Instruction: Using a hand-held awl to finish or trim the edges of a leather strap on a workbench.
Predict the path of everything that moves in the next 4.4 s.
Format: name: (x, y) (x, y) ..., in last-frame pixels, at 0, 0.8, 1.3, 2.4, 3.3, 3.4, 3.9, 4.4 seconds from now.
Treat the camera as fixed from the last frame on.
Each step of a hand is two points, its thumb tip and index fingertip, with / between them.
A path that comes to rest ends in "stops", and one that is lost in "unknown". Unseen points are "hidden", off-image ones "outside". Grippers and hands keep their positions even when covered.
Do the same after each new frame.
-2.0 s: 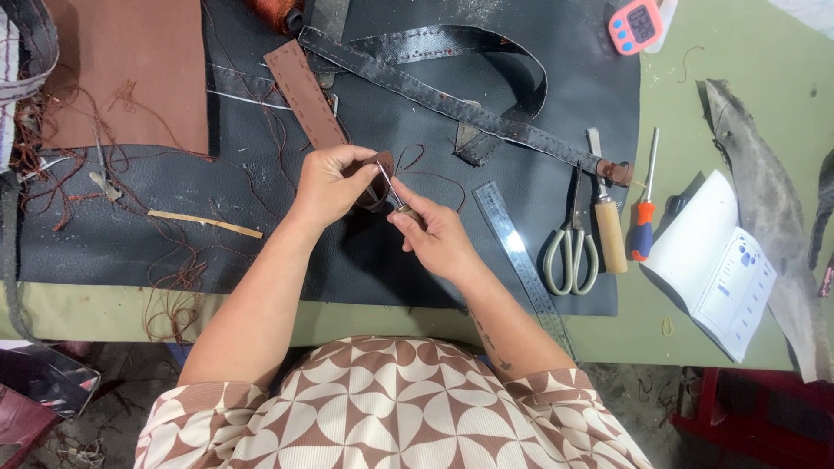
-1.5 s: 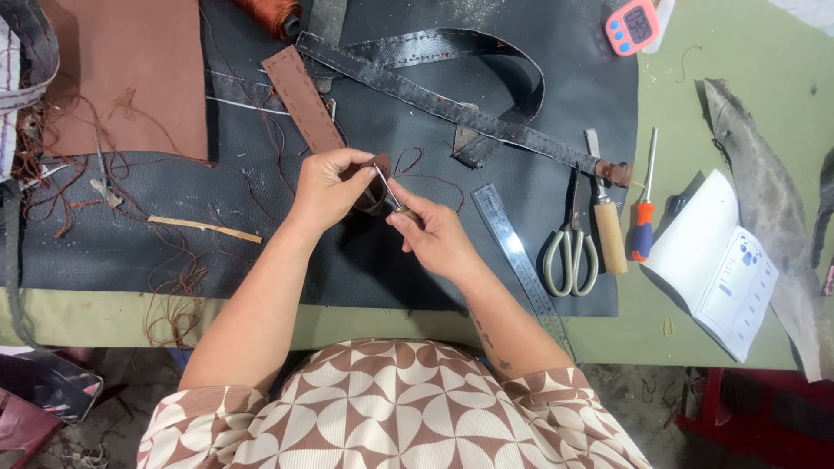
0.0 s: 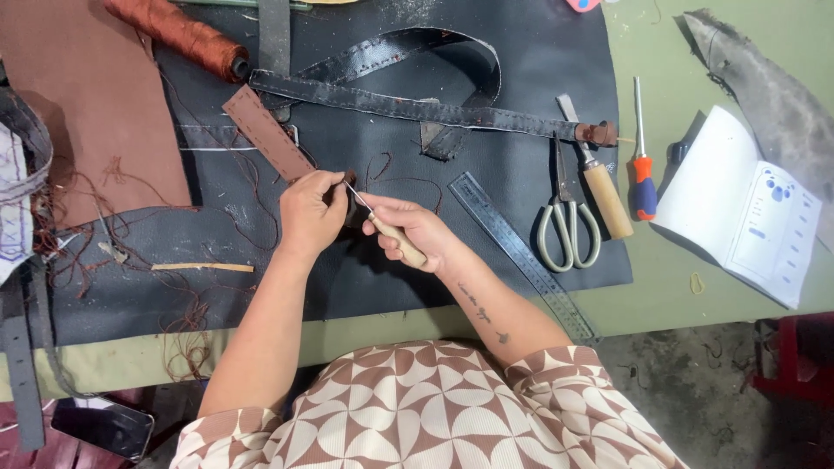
wooden-handled awl: (384, 228) (369, 216) (364, 210) (368, 204) (365, 206) stops
left hand: (338, 185)/(344, 176) (336, 183)/(341, 175) (332, 180)/(336, 168) (328, 177)/(325, 165) (329, 178)/(326, 163) (328, 178)/(326, 165) (324, 171)/(329, 167) (325, 171)/(330, 169)
right hand: (378, 212)/(359, 195) (363, 224)/(356, 192) (364, 223)/(363, 207) (374, 213)/(359, 191) (371, 214)/(356, 193) (368, 212)/(353, 190) stops

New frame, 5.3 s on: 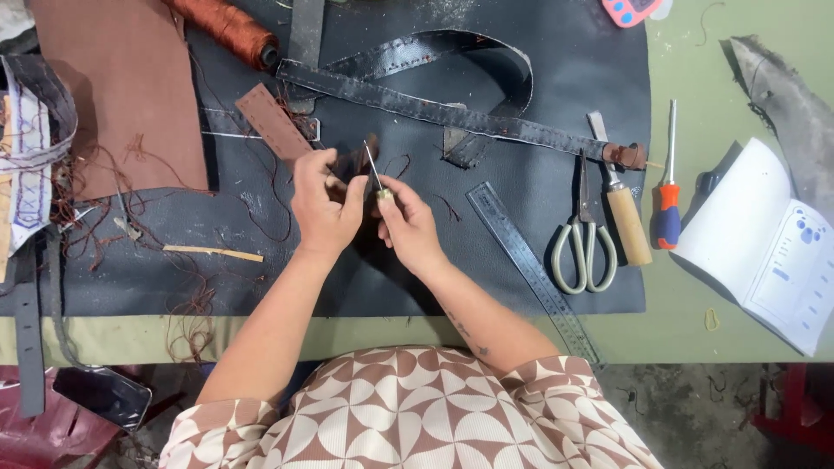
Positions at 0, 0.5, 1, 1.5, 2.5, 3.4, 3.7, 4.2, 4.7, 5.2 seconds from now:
wooden-handled awl: (383, 191) (375, 203) (368, 206) (366, 206) (390, 207) (397, 216) (394, 216) (389, 215) (419, 200) (385, 216)
brown leather strap: (297, 150) (295, 148) (296, 147) (293, 144) (302, 152) (311, 166) (312, 165) (313, 163) (348, 192) (329, 218)
left hand: (359, 174)/(331, 152) (332, 165)/(326, 159) (333, 162)/(335, 157) (327, 160)/(327, 157) (350, 169)/(357, 158) (373, 174)/(375, 181) (372, 175)/(370, 178) (374, 175)/(371, 176) (343, 209)/(345, 175) (351, 182)/(354, 160)
right hand: (386, 199)/(377, 178) (377, 213)/(372, 192) (373, 217)/(367, 184) (370, 218)/(368, 196) (393, 217)/(388, 195) (403, 229)/(395, 204) (393, 228)/(385, 197) (390, 219)/(380, 195) (420, 215)/(417, 182) (393, 230)/(380, 204)

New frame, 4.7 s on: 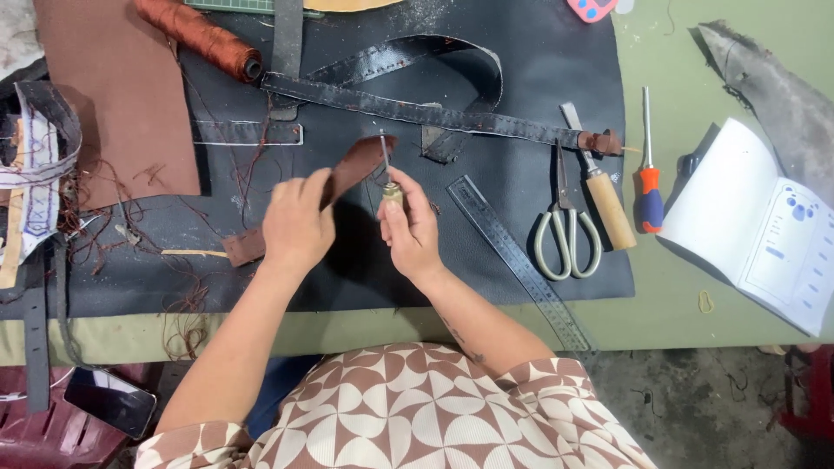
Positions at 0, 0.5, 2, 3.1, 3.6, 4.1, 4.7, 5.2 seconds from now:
wooden-handled awl: (392, 189) (360, 205) (399, 209) (400, 202) (403, 201) (397, 200) (402, 189) (392, 191)
brown leather strap: (328, 189) (305, 208) (349, 210) (329, 229) (317, 237) (309, 238) (300, 248) (306, 232)
left hand: (326, 206)/(324, 172) (322, 172)/(324, 151) (374, 175)/(378, 173) (382, 179)/(376, 167) (368, 170)/(381, 169) (355, 148)/(356, 149) (376, 175)/(358, 145) (389, 167)/(366, 140)
right hand: (394, 202)/(389, 172) (368, 218)/(355, 194) (407, 212)/(391, 187) (397, 209)/(395, 181) (406, 209)/(400, 196) (397, 208)/(394, 194) (398, 197)/(396, 182) (388, 202)/(388, 187)

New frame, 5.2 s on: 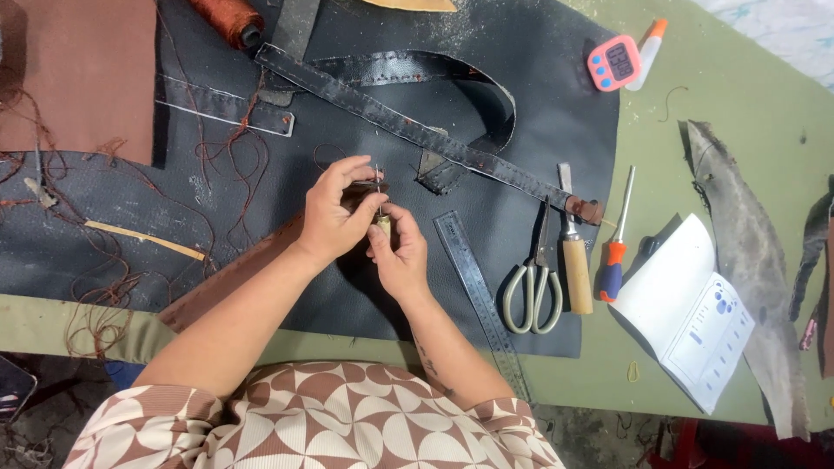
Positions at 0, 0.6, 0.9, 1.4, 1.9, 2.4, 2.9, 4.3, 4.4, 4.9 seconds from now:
wooden-handled awl: (382, 216) (371, 216) (367, 217) (383, 219) (383, 229) (408, 218) (411, 210) (392, 212) (384, 224) (375, 230)
brown leather strap: (278, 242) (272, 247) (265, 252) (266, 253) (264, 253) (269, 252) (269, 251) (263, 255) stops
left hand: (387, 194)/(370, 161) (358, 173)/(362, 172) (355, 162)/(357, 164) (362, 164)/(366, 167) (360, 162)/(363, 158) (369, 182)/(373, 161) (372, 179)/(386, 171) (366, 182)/(373, 177) (364, 181)/(373, 177) (360, 177)/(371, 169)
right hand: (375, 227)/(378, 210) (367, 225)/(367, 201) (364, 226)/(363, 201) (375, 227)/(381, 200) (380, 233)/(371, 214) (401, 224)/(396, 208) (409, 216)/(405, 195) (389, 218)/(387, 192) (387, 228)/(380, 203) (376, 236)/(375, 206)

